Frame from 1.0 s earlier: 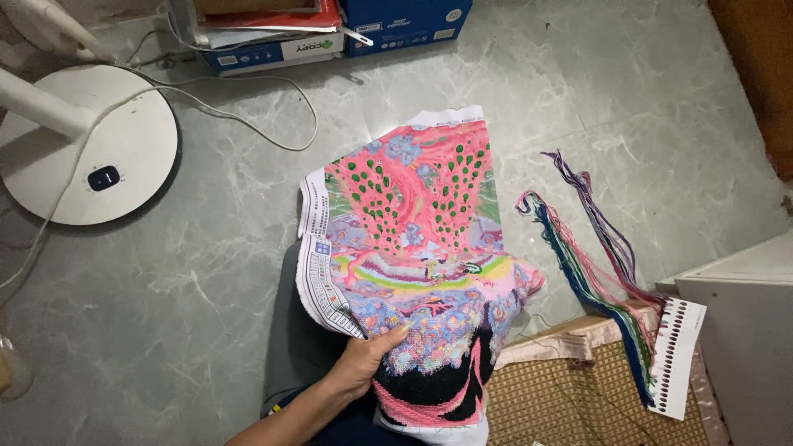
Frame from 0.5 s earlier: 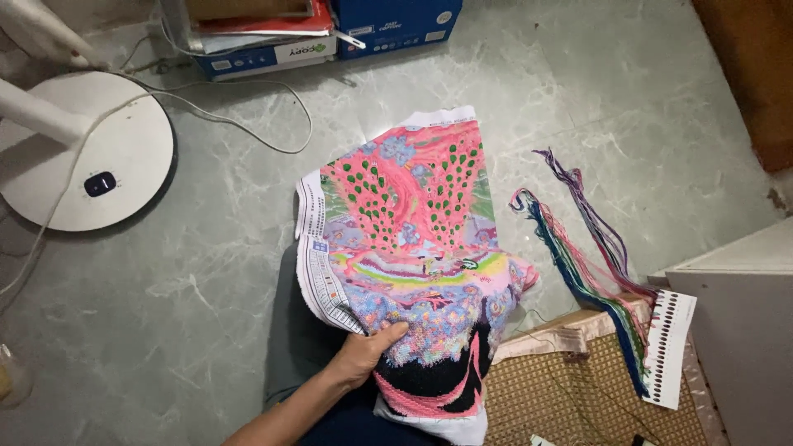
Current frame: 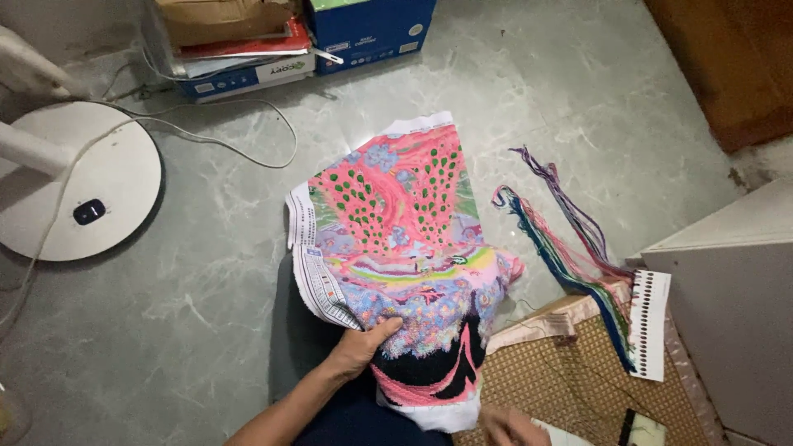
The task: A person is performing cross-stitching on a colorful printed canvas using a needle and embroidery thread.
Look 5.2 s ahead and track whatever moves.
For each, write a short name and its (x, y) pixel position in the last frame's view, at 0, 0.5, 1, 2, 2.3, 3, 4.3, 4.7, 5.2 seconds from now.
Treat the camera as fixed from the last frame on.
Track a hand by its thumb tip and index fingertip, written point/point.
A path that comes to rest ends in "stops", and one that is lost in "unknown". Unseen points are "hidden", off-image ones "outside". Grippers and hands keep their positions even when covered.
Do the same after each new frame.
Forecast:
needle with pale embroidery thread: hidden (405, 315) (548, 283) (419, 327) (413, 322) stops
left hand: (395, 325)/(399, 315) (396, 325)/(394, 332) (386, 312)/(393, 304) (397, 319)/(402, 317) (399, 327)/(405, 322) stops
right hand: (484, 412)/(479, 401) (407, 319)/(406, 310) (610, 282)/(596, 291) (429, 335)/(422, 327) (420, 329)/(416, 317) (417, 328)/(413, 316) stops

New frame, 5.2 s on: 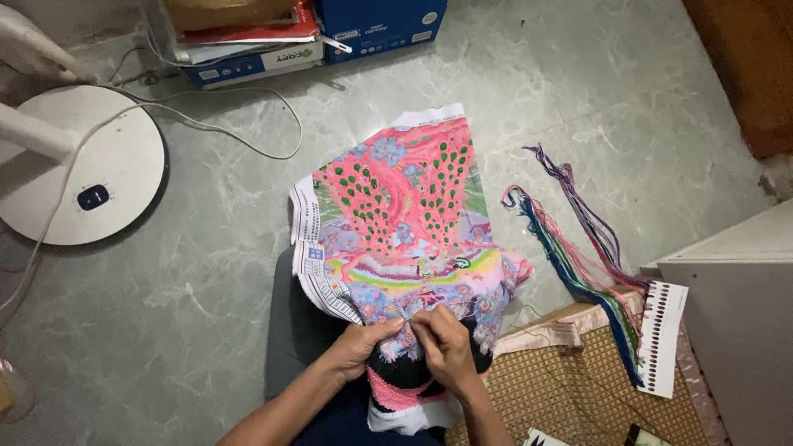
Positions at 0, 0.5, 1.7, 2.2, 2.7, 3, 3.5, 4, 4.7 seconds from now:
left hand: (396, 326)/(402, 323) (398, 329)/(407, 325) (402, 344)/(406, 334) (396, 334)/(401, 323) (395, 340)/(402, 327) stops

